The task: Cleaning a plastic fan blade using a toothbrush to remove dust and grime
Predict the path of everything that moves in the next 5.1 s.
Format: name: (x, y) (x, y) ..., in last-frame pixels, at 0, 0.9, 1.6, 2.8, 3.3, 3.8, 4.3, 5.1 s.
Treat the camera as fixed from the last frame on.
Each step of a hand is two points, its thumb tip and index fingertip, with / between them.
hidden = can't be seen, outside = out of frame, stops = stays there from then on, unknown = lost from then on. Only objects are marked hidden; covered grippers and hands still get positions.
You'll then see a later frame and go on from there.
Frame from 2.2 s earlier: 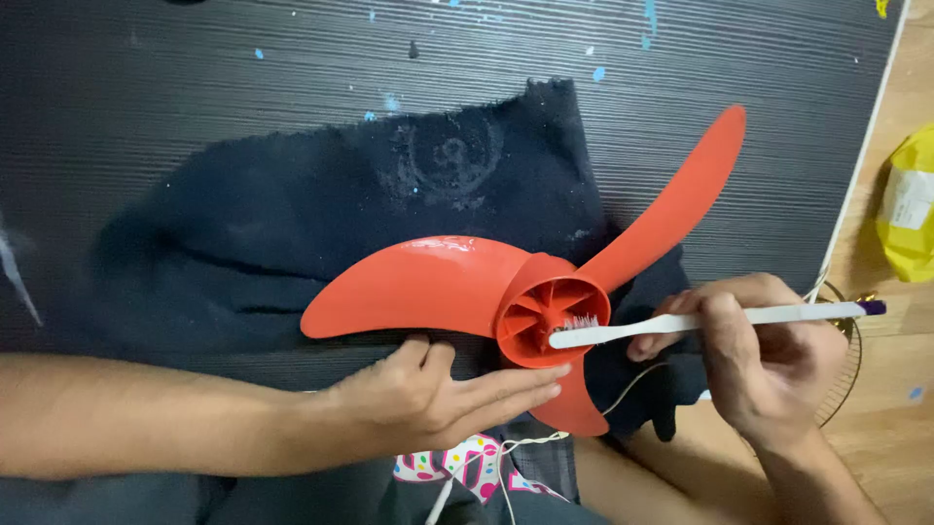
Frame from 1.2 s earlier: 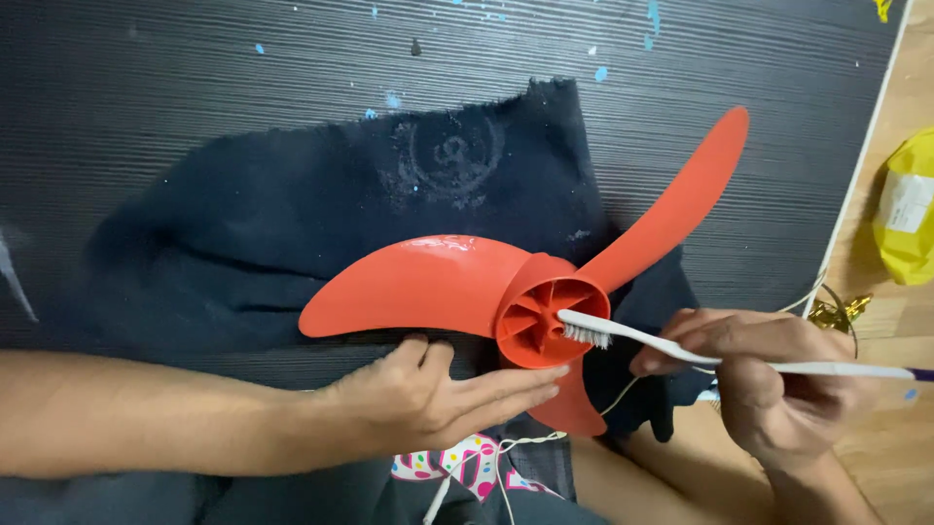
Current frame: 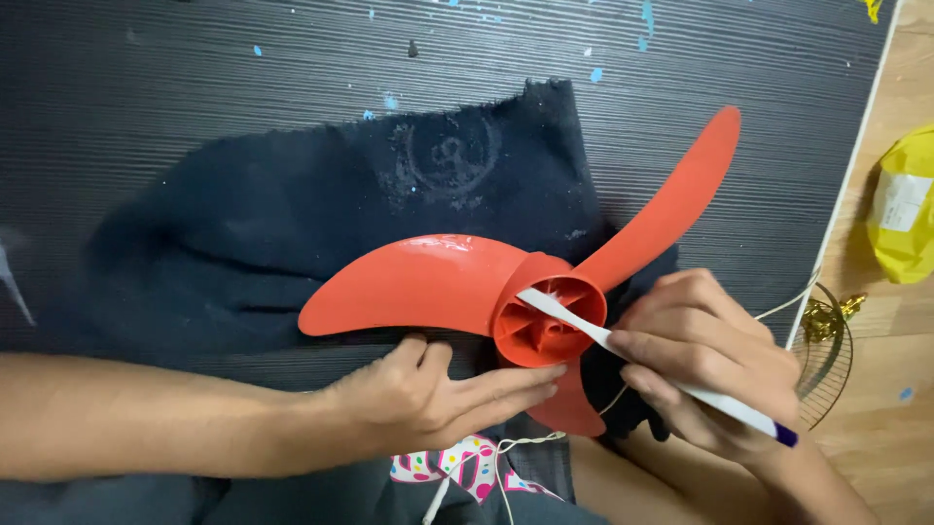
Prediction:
white toothbrush with purple tip: (657, 365) (652, 359) (656, 358) (706, 370) (686, 381) (689, 382) (683, 374) (677, 377)
right hand: (612, 366)/(615, 343) (618, 372)/(610, 337) (631, 362)/(621, 342) (679, 369)/(665, 357) (648, 376)/(645, 354) (649, 386)/(647, 355) (646, 386)/(644, 352) (639, 382)/(638, 350)

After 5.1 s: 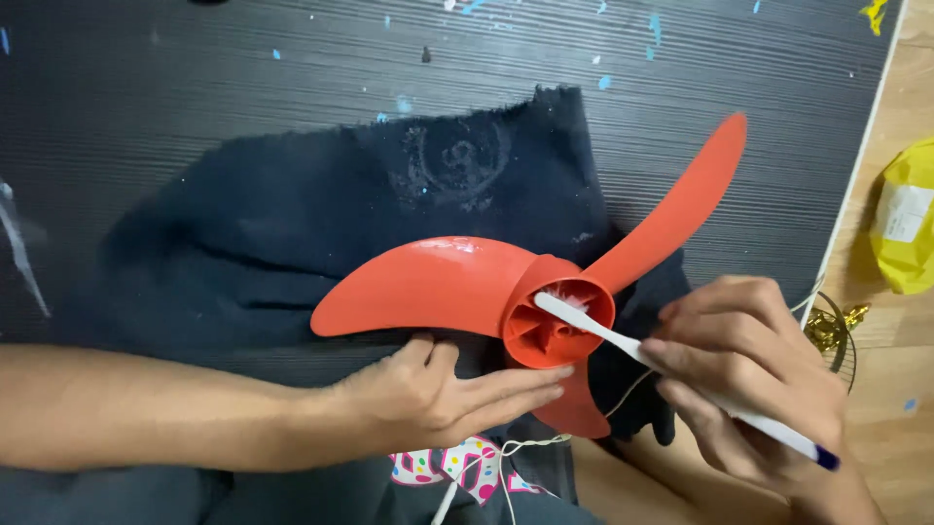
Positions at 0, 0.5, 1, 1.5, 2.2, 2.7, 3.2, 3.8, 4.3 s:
white toothbrush with purple tip: (686, 378) (684, 377) (670, 365) (663, 361) (700, 391) (702, 412) (682, 406) (672, 382) (694, 412)
right hand: (647, 382)/(647, 350) (650, 380)/(652, 352) (640, 372)/(641, 341) (634, 372)/(634, 340) (657, 373)/(656, 353) (664, 396)/(675, 392) (639, 396)/(653, 392) (633, 382)/(639, 342) (656, 405)/(667, 395)

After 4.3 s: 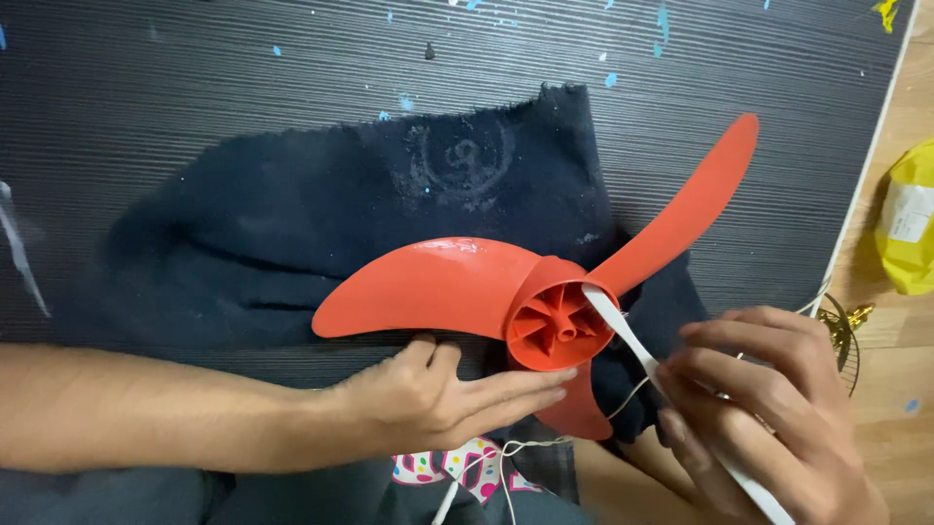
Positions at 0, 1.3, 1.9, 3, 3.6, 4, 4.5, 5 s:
right hand: (657, 407)/(669, 397) (630, 409)/(654, 400) (633, 417)/(646, 393) (631, 426)/(643, 377) (634, 419)/(649, 381) (640, 415)/(647, 375) (640, 418)/(654, 377) (641, 414)/(662, 399)

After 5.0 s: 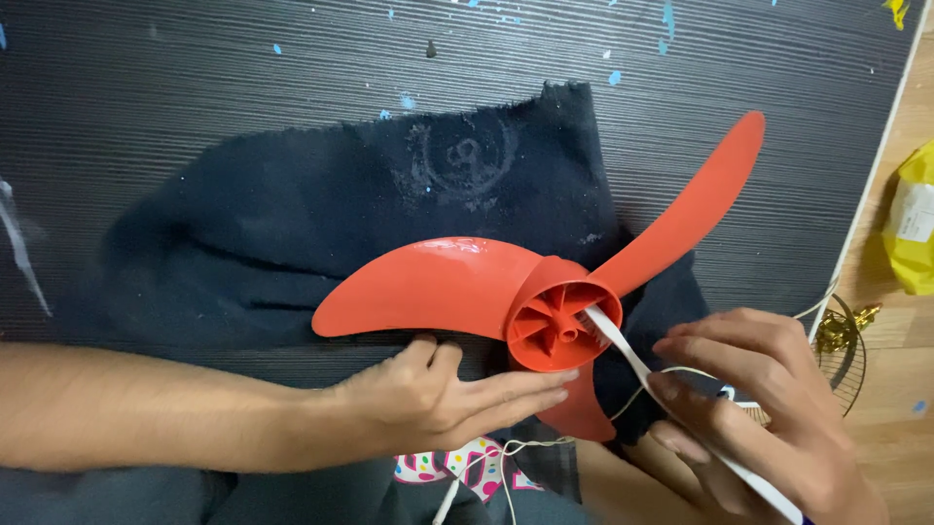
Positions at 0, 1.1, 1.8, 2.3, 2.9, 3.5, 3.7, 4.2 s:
white toothbrush with purple tip: (693, 432) (698, 441) (701, 466) (700, 442) (684, 430) (670, 422) (653, 417) (649, 415)
right hand: (642, 414)/(663, 399) (636, 439)/(667, 424) (625, 443)/(652, 421) (651, 424)/(646, 406) (630, 420)/(623, 389) (622, 435)/(618, 399) (613, 422)/(602, 391) (609, 416)/(605, 385)

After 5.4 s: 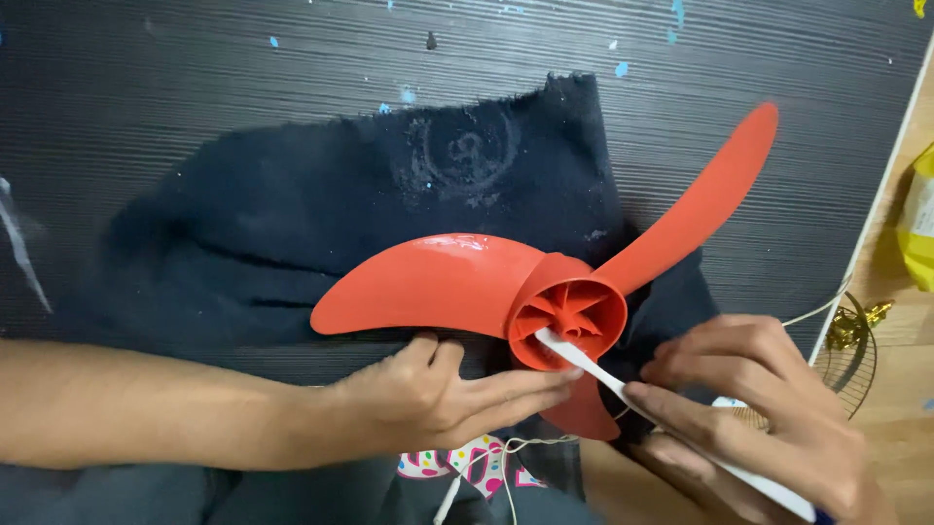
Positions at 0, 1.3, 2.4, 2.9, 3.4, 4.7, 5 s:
right hand: (628, 451)/(628, 399) (629, 450)/(616, 405) (620, 442)/(614, 403) (623, 443)/(613, 409) (624, 433)/(617, 406) (658, 435)/(640, 417) (658, 434)/(636, 412)

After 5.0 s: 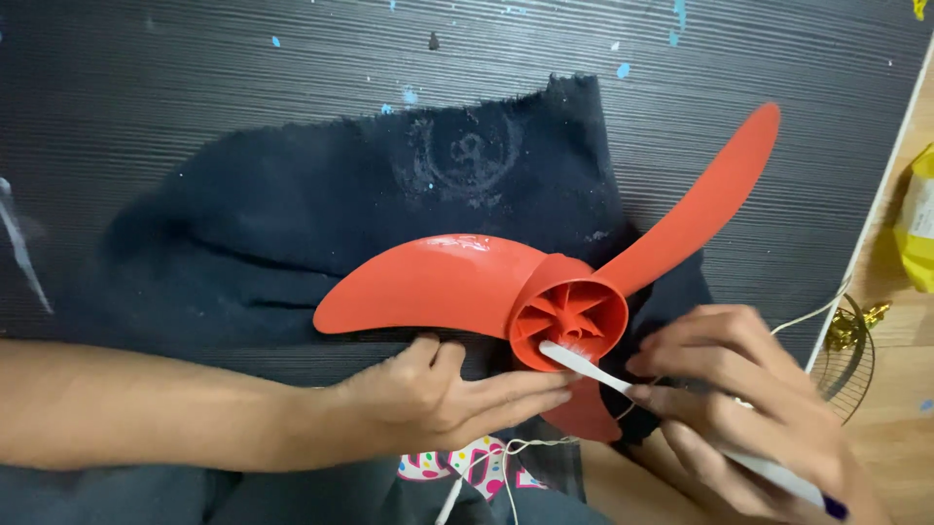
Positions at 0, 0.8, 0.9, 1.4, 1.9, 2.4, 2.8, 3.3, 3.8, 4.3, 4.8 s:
white toothbrush with purple tip: (693, 424) (714, 431) (711, 428) (707, 419) (726, 378) (734, 360) (732, 362) (728, 364) (738, 365) (749, 372) (715, 411)
right hand: (661, 434)/(639, 412) (666, 423)/(652, 398) (664, 420)/(651, 396) (667, 406)/(650, 383) (685, 362)/(672, 353) (697, 348)/(687, 337) (695, 350)/(691, 334) (689, 354)/(687, 332) (695, 355)/(696, 332) (707, 352)/(700, 339) (648, 402)/(668, 369)

